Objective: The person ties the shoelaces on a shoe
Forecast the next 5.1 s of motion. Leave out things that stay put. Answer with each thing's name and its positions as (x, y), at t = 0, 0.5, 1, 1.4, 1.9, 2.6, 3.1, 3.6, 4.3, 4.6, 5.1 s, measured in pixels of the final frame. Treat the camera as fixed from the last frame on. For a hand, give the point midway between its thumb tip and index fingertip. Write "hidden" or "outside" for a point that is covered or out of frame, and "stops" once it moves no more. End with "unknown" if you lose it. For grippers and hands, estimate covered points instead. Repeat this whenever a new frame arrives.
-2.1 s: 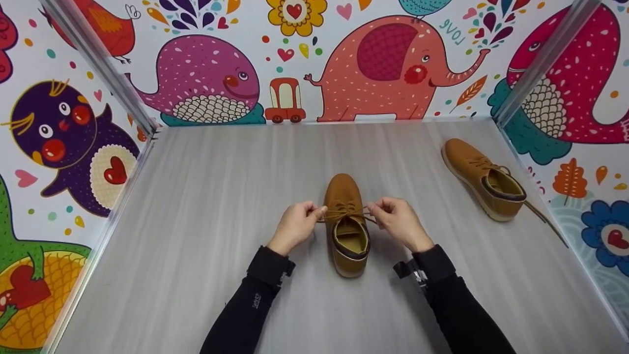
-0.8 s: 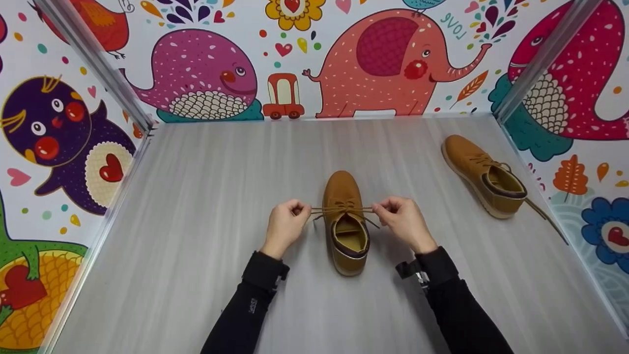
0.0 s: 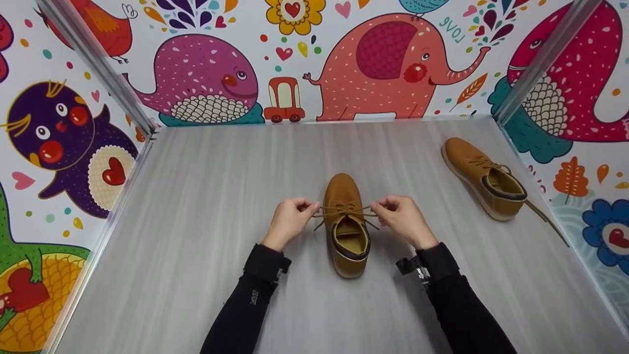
tan leather shoe: (346, 224) (346, 224) (346, 224) (346, 224) (346, 224) (346, 225) (345, 224) (322, 204) (294, 175) (291, 169) (291, 168)
brown shoelace: (345, 211) (345, 214) (346, 219) (346, 216) (346, 215) (345, 213) (345, 213) (321, 194) (293, 163) (290, 157) (290, 157)
left hand: (317, 213) (304, 222) (301, 225) (307, 231) (314, 234) (334, 243) (337, 243) (315, 223) (289, 191) (288, 185) (286, 183)
right hand: (371, 213) (382, 221) (387, 226) (384, 227) (380, 227) (370, 254) (358, 255) (332, 232) (299, 200) (296, 194) (297, 192)

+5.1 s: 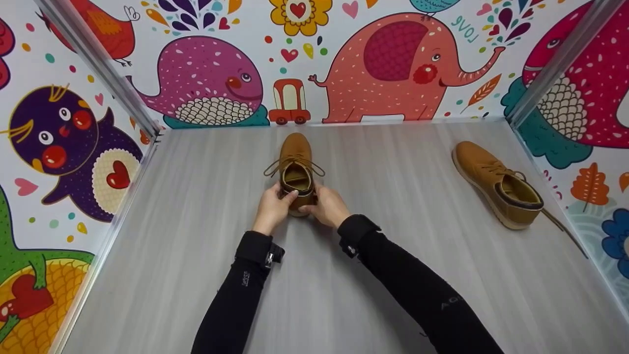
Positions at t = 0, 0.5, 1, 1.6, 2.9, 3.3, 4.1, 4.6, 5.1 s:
tan leather shoe: (498, 185) (498, 185) (498, 185) (496, 187) (382, 221) (364, 236) stops
brown shoelace: (502, 172) (502, 172) (501, 173) (501, 174) (387, 207) (373, 224) (374, 226) (377, 226) (366, 223)
left hand: (291, 189) (283, 189) (308, 210) (335, 237) (345, 243) (353, 239) (364, 230) (364, 231) (334, 212)
right hand: (302, 198) (334, 191) (480, 163) (518, 188) (405, 232) (381, 247) (387, 243) (395, 236) (398, 241)

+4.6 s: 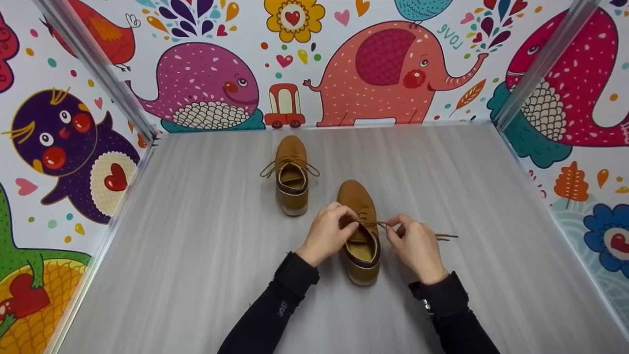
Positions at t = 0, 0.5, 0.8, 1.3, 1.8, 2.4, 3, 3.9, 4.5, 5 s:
brown shoelace: (370, 222) (359, 219) (358, 219) (358, 219) (358, 219) (364, 217) (364, 219) (357, 216) (362, 216) (362, 220)
left hand: (358, 227) (328, 209) (305, 196) (287, 196) (307, 175) (390, 166) (345, 195) (335, 223) (359, 210) (351, 217)
right hand: (387, 232) (390, 237) (392, 241) (398, 239) (407, 242) (414, 240) (414, 237) (345, 183) (375, 223) (388, 231)

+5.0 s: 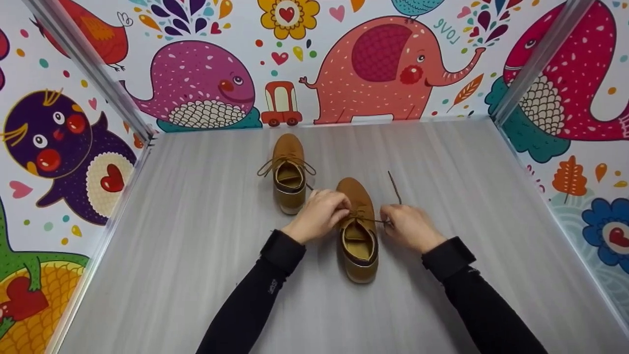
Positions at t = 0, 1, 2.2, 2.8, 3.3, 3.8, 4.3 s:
left hand: (348, 215) (337, 223) (347, 211) (346, 215) (347, 218) (344, 218) (341, 219)
right hand: (386, 229) (413, 230) (361, 215) (373, 222) (367, 221) (393, 219) (409, 216)

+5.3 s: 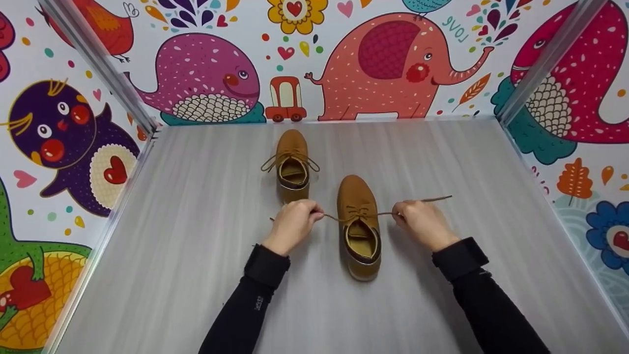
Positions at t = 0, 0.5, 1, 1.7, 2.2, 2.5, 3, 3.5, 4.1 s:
left hand: (322, 219) (313, 221) (326, 202) (351, 180) (347, 212) (347, 205) (350, 205) stops
right hand: (396, 221) (407, 227) (399, 228) (399, 224) (392, 230) (390, 235) (382, 235) (388, 198) (349, 165)

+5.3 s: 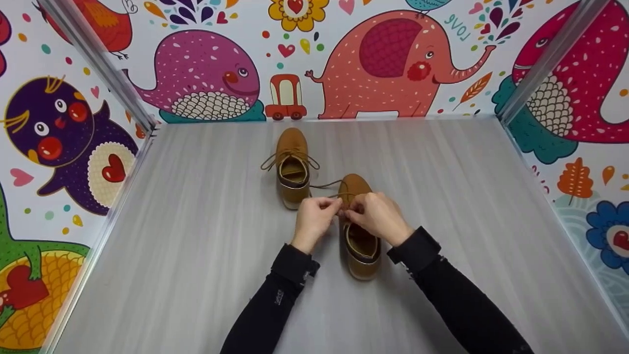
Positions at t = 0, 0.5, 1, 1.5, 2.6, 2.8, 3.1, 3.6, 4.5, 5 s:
left hand: (342, 206) (336, 220) (323, 239) (318, 246) (321, 220) (329, 220) (341, 228) (339, 219) (357, 225) (351, 217)
right hand: (349, 218) (354, 213) (359, 208) stops

